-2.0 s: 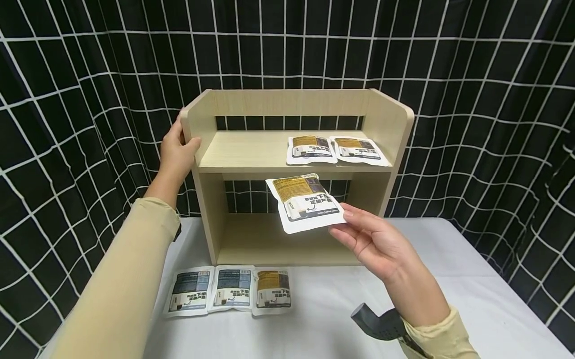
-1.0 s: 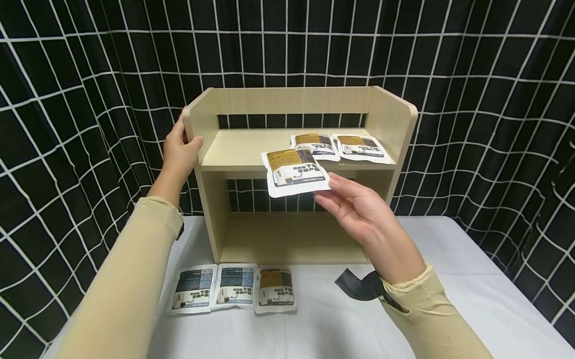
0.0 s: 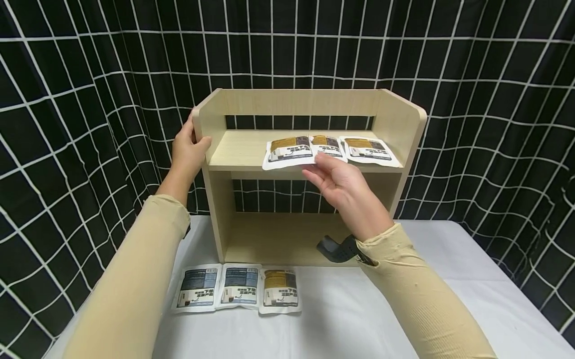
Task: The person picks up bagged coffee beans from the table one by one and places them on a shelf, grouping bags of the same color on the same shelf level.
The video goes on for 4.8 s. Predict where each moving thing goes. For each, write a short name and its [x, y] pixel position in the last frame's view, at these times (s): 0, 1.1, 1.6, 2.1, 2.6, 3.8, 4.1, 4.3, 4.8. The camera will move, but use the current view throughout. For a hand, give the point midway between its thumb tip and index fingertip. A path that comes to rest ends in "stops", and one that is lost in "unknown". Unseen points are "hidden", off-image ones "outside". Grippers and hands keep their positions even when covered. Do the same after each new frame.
white coffee bag with yellow label: [289, 152] [279, 145] stops
right hand: [326, 157] [312, 148] [320, 154] [320, 158] [329, 172] [339, 232] [339, 241] [337, 249] [332, 263]

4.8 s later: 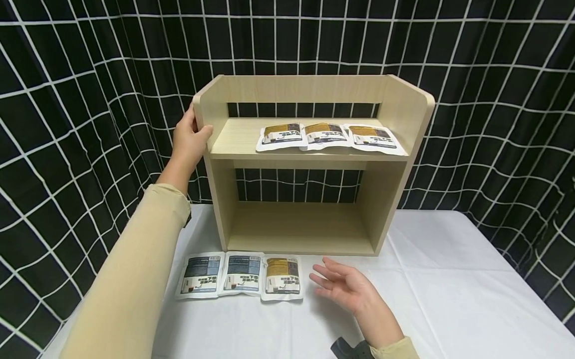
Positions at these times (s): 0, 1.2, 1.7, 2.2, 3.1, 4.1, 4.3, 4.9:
white coffee bag with yellow label: [282, 276] [282, 276] [282, 275] [280, 272] [290, 271] [291, 254] [291, 251] [289, 236]
right hand: [334, 253] [320, 280] [316, 277] [314, 274] [322, 274] [326, 261] [326, 258] [326, 245]

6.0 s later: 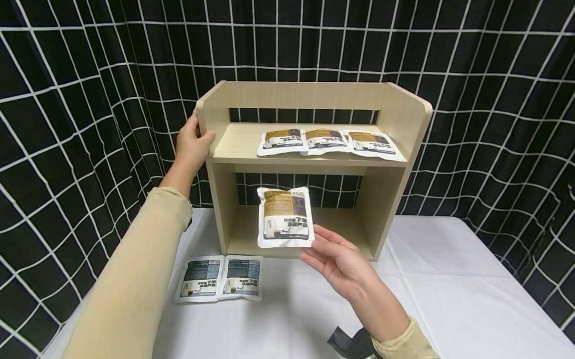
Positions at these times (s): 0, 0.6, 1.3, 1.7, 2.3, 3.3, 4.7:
white coffee bag with yellow label: [286, 216] [282, 199] [278, 174] [279, 158] [269, 146] [244, 140] [240, 139]
right hand: [323, 228] [322, 212] [317, 189] [317, 173] [308, 154] [278, 144] [312, 146]

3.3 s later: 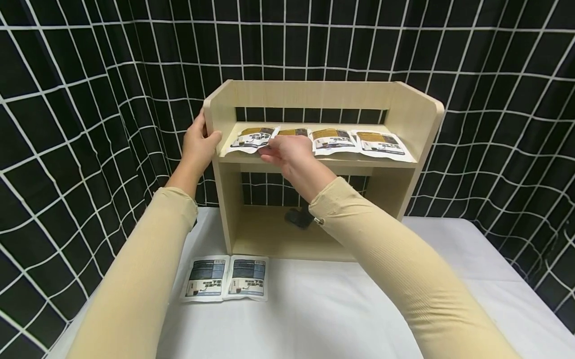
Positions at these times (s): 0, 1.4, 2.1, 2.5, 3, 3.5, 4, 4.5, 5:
left hand: [232, 124] [235, 129] [227, 169] [218, 206] [215, 248] [213, 260] [211, 264] [202, 269] [203, 276]
right hand: [285, 144] [319, 146] [385, 165] [418, 175] [405, 182] [403, 186] [406, 190] stops

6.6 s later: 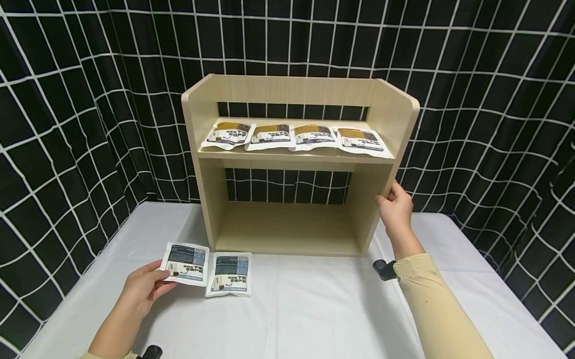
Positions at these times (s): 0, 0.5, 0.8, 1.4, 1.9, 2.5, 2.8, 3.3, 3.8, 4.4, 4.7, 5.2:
white coffee bag with blue label: [186, 263] [202, 263] [213, 262] [230, 253] [240, 249] [248, 246] [250, 246] [255, 245] [256, 243] [252, 239] stops
left hand: [191, 259] [206, 257] [216, 256] [232, 248] [240, 242] [248, 240] [252, 239] [257, 238] [258, 237] [255, 243] stops

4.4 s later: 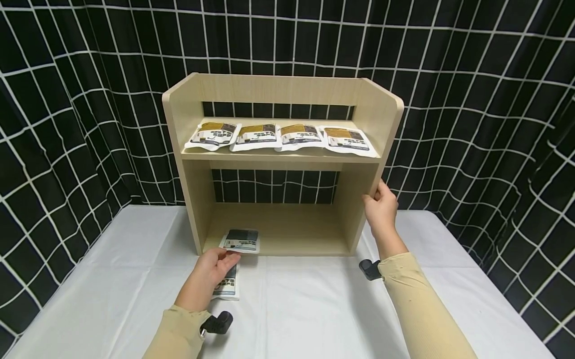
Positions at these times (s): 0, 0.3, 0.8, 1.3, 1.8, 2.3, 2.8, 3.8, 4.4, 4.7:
left hand: [243, 244] [247, 242] [245, 244] [247, 241] [247, 240] [231, 242] [218, 249] [218, 268] [231, 279] [231, 279]

